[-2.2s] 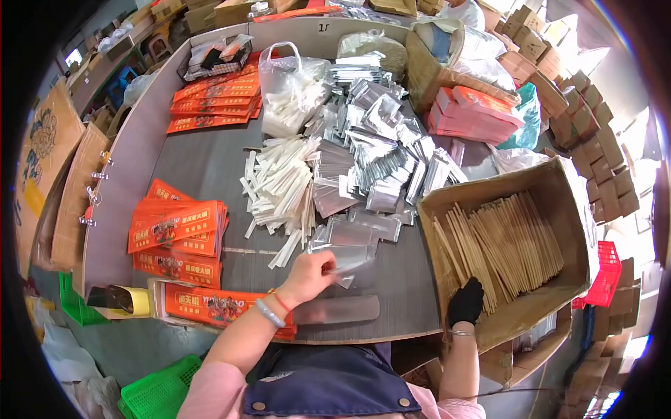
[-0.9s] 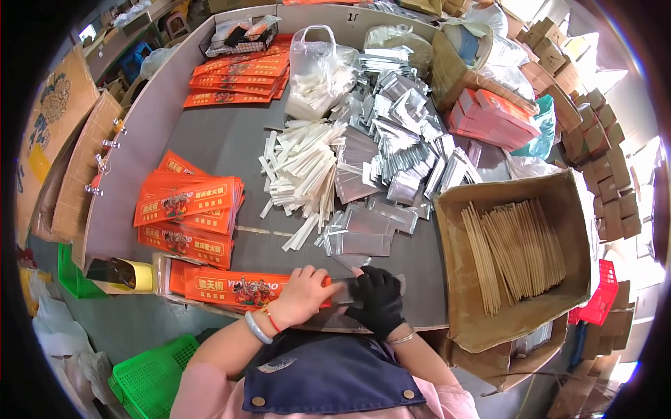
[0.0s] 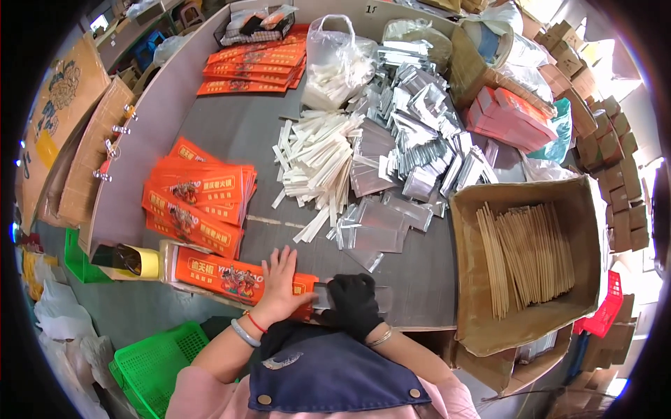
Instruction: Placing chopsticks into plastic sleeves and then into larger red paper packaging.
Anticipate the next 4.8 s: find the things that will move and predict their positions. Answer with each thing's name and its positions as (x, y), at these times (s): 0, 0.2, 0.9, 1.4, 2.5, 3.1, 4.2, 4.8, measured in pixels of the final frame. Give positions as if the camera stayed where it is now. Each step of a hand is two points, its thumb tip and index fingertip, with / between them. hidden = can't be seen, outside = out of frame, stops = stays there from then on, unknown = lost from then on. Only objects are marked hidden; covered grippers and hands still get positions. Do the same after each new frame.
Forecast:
flat metal guide strip: (341, 296) (350, 296) (350, 296) (350, 296) (373, 289) (336, 296) (348, 294) (348, 294)
red paper sleeve: (244, 281) (241, 281) (241, 281) (243, 281) (198, 180) stops
pair of wooden chopsticks: hidden hidden (480, 256) (367, 300) hidden hidden hidden hidden
clear plastic packet: hidden (374, 233) (375, 233) (354, 293) hidden hidden hidden hidden
clear plastic packet: hidden hidden hidden hidden hidden (371, 237) (381, 221) (384, 220)
white wrapped toothpick: hidden (317, 219) (329, 265) (340, 301) hidden hidden hidden hidden
left hand: (316, 296)/(293, 253) (314, 240)/(305, 226) (361, 241)/(362, 229) (318, 307)/(318, 277) (313, 294)/(291, 255) (321, 297)/(297, 253) (367, 230)/(370, 214) (369, 226)/(379, 212)
right hand: (318, 317)/(333, 285) (415, 277)/(436, 260) (483, 285)/(490, 281) (411, 309)/(409, 299) (376, 308)/(394, 280) (328, 313)/(339, 283) (463, 290)/(473, 289) (467, 291)/(473, 289)

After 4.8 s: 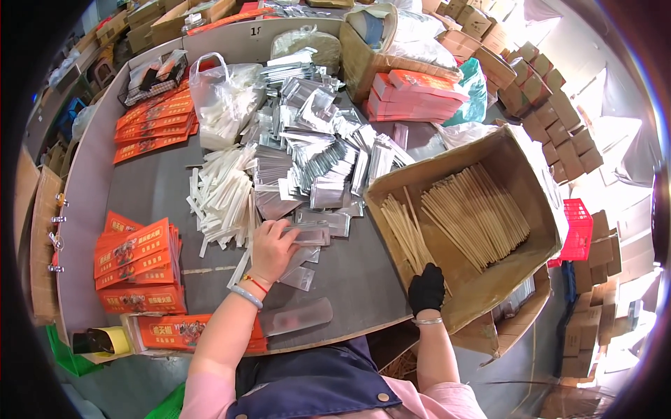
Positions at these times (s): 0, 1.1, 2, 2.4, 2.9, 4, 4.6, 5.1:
flat metal guide strip: (297, 316) (294, 306) (258, 328) (275, 326) (275, 326) (275, 326) (296, 297) (280, 326)
red paper sleeve: (197, 331) (210, 326) (124, 245) stops
red paper sleeve: hidden hidden (200, 330) (194, 332) (194, 332) (211, 331) (145, 269) (135, 211)
pair of wooden chopsticks: hidden hidden hidden hidden (413, 237) (313, 305) hidden hidden
clear plastic packet: hidden hidden hidden (301, 233) (297, 230) (292, 315) hidden hidden
left hand: (295, 246)/(299, 231) (279, 322)/(286, 303) (270, 324)/(235, 291) (245, 274)/(240, 271) (291, 245)/(289, 230) (285, 334)/(276, 302) (212, 279)/(207, 265) (270, 325)/(235, 293)
right hand: (417, 276)/(423, 272) (296, 322)/(297, 290) (286, 338)/(288, 308) (420, 272)/(432, 265) (415, 274)/(423, 266) (339, 303)/(345, 294) (333, 309)/(345, 281) (300, 338)/(301, 308)

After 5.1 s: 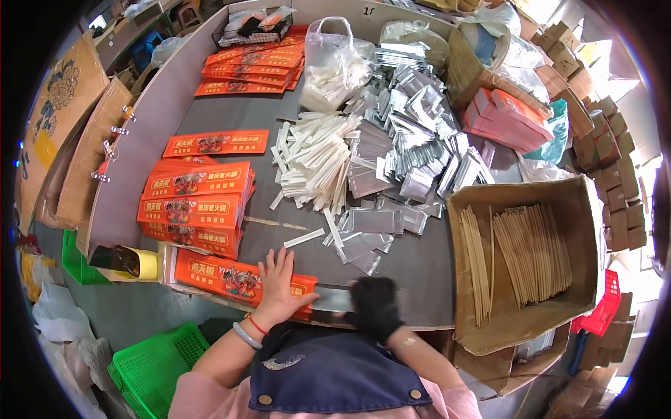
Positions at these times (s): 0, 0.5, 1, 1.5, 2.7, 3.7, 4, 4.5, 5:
flat metal guide strip: (335, 300) (354, 297) (354, 297) (354, 297) (371, 285) (362, 295) stops
red paper sleeve: (243, 281) (238, 281) (238, 281) (241, 282) (194, 180) stops
red paper sleeve: hidden hidden hidden hidden (241, 282) (241, 282) (241, 282) (244, 281) (263, 285)
pair of wooden chopsticks: hidden hidden (474, 253) (379, 276) hidden hidden hidden hidden hidden
pair of wooden chopsticks: hidden hidden hidden hidden hidden (473, 248) (472, 247) (422, 268) (359, 289)
clear plastic packet: (375, 221) (375, 221) (374, 219) (352, 296) hidden hidden hidden hidden hidden
clear plastic packet: hidden hidden hidden hidden (372, 223) (374, 224) (369, 237) (351, 296) hidden
white wrapped toothpick: hidden (330, 223) (376, 227) (346, 295) hidden hidden hidden hidden hidden
white wrapped toothpick: hidden hidden hidden (302, 239) (302, 239) (367, 223) (369, 229) (342, 294) hidden
left hand: (315, 295)/(291, 256) (327, 234)/(321, 234) (366, 230)/(364, 213) (337, 303)/(336, 286) (308, 291)/(290, 252) (359, 229)/(355, 222) (360, 240)/(356, 232) (312, 308)/(315, 277) (332, 307)/(339, 276)
right hand: (340, 318)/(351, 289) (471, 288)/(481, 285) (475, 289)/(478, 289) (422, 296)/(419, 284) (376, 306)/(396, 280) (467, 289)/(473, 288) (468, 290)/(475, 287) (456, 295)/(459, 283) (374, 295)/(376, 286)

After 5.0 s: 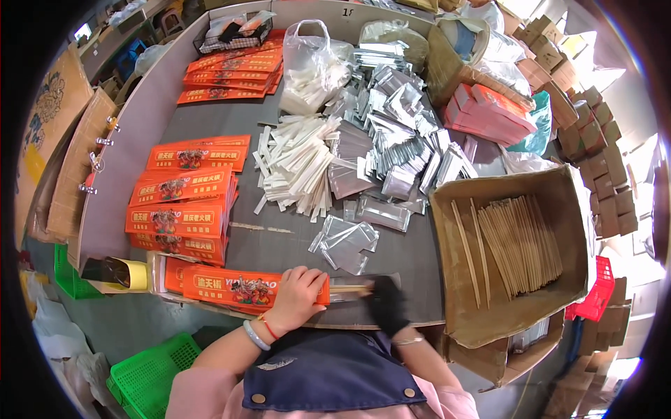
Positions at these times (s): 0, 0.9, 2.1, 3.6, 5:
flat metal guide strip: (351, 290) (347, 297) (341, 300) (341, 300) (351, 287)
red paper sleeve: (253, 289) (178, 194) (178, 194) (178, 194) hidden
red paper sleeve: hidden (228, 286) (228, 286) (230, 288) (176, 207)
pair of wooden chopsticks: (465, 251) (465, 251) (460, 241) (367, 287) hidden
clear plastic packet: hidden (347, 244) (347, 244) (346, 301) hidden
white wrapped toothpick: hidden hidden (303, 229) (340, 300) hidden
left hand: (322, 308)/(327, 276) (304, 297)/(277, 259) (300, 239)/(297, 233) (317, 307)/(321, 289) (302, 297)/(275, 259)
right hand: (363, 294)/(365, 285) (366, 314)/(378, 284) (463, 285)/(471, 281) (414, 305)/(411, 294) (363, 310)/(374, 280)

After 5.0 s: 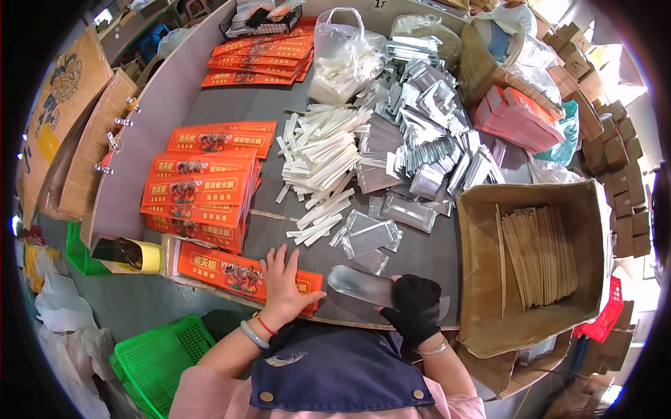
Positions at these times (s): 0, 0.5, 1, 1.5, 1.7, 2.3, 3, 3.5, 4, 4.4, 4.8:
flat metal guide strip: (375, 289) (349, 294) (391, 292) (391, 292) (391, 292) (391, 292) (364, 296) (395, 289) stops
red paper sleeve: (247, 277) (247, 274) (249, 273) (249, 273) (247, 274) (264, 276) (202, 172) stops
pair of wooden chopsticks: (501, 260) (501, 260) (495, 245) (461, 250) (387, 282) hidden hidden hidden hidden hidden hidden
bunch of wooden chopsticks: hidden hidden hidden hidden hidden hidden hidden (517, 255) (510, 250) (494, 249) (492, 249)
clear plastic packet: (370, 239) (370, 239) (375, 238) (370, 275) (360, 292) hidden hidden hidden hidden hidden hidden
left hand: (320, 290)/(296, 250) (320, 266)/(309, 238) (347, 241)/(344, 239) (356, 286)/(352, 271) (334, 302)/(336, 279) (332, 293)/(345, 272) (321, 291)/(295, 250) (304, 239)/(303, 229) (298, 233)/(303, 223) (295, 246)/(302, 231) (303, 241)/(303, 235)
right hand: (380, 309)/(395, 281) (352, 298)/(365, 264) (487, 280)/(492, 283) (472, 284)/(472, 280) (427, 297)/(425, 289) (341, 301)/(349, 278) (377, 316)/(392, 288) (472, 247)/(496, 242) (517, 260)/(531, 269) (497, 257)/(509, 273) (479, 288)/(494, 284)

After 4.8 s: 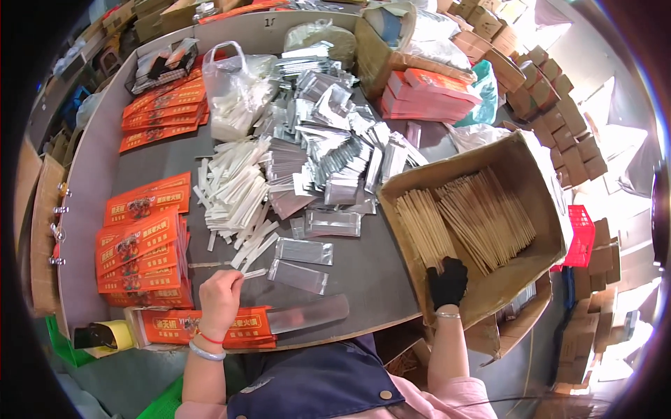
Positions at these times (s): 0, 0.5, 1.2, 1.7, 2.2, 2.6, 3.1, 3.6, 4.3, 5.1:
flat metal guide strip: (307, 314) (307, 314) (307, 314) (307, 314) (317, 298) (298, 323) (307, 315) (307, 315) (307, 315) (322, 285)
red paper sleeve: (201, 325) (201, 325) (205, 324) (220, 326) (148, 281) (140, 293) stops
red paper sleeve: hidden hidden hidden hidden (207, 328) (207, 326) (203, 327) (203, 327) (204, 328) (163, 272)
pair of wooden chopsticks: hidden (416, 242) (325, 301) (299, 310) hidden hidden hidden hidden hidden hidden
pair of wooden chopsticks: hidden hidden hidden hidden hidden hidden hidden (418, 241) (324, 314) hidden
bunch of wooden chopsticks: (426, 230) (429, 244) stops
clear plastic packet: (304, 251) (308, 249) (307, 315) hidden hidden hidden hidden hidden hidden hidden
clear plastic packet: (298, 277) (298, 277) (298, 277) (298, 277) (298, 277) (298, 277) (298, 277) (302, 284) (303, 314) hidden
white wrapped toothpick: (253, 274) (302, 247) (303, 313) hidden hidden hidden hidden hidden hidden hidden
white wrapped toothpick: hidden hidden (248, 275) (248, 275) (248, 275) (248, 275) (269, 274) (297, 280) (297, 311) hidden
left hand: (241, 282)/(239, 276) (291, 257)/(290, 243) (281, 332)/(274, 305) (291, 324)/(289, 294) (238, 298)/(227, 277) (277, 322)/(242, 292) (264, 279)/(261, 276) (291, 289)/(288, 280) (275, 339)/(267, 310) (237, 296)/(239, 282)
right hand: (430, 269)/(444, 259) (424, 278)/(430, 275) (373, 305)/(369, 296) (309, 319)/(308, 305) (340, 312)/(351, 283) (312, 335)/(313, 305) (418, 279)/(429, 272) (427, 278)/(435, 273) (370, 310)/(368, 303) (334, 313)/(344, 283)

